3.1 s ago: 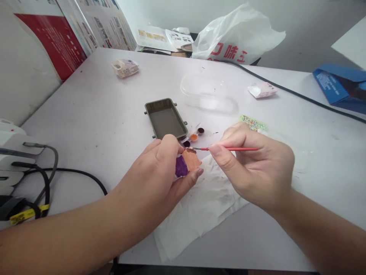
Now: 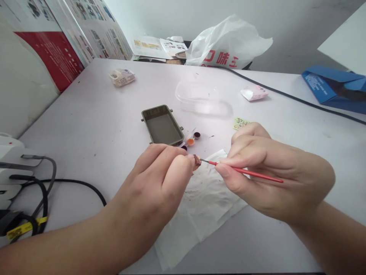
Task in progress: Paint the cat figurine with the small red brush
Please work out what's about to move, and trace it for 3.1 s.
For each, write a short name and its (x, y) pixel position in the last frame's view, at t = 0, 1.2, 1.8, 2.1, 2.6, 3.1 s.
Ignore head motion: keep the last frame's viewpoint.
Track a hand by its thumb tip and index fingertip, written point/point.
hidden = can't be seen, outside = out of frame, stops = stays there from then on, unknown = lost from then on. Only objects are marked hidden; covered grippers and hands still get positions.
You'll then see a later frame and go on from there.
orange and purple cat figurine: (195, 163) (184, 158) (188, 172) (183, 167) (184, 169) (184, 170)
small red paintbrush: (240, 170) (254, 146) (252, 158) (252, 155) (247, 157) (253, 158)
left hand: (186, 174)/(192, 175) (179, 143)/(203, 164) (184, 149)/(211, 187) (182, 147)/(204, 186) stops
right hand: (217, 168)/(232, 177) (237, 143)/(243, 153) (238, 154)/(242, 163) (241, 150)/(244, 164) (230, 158)/(235, 169) (239, 155)/(245, 167)

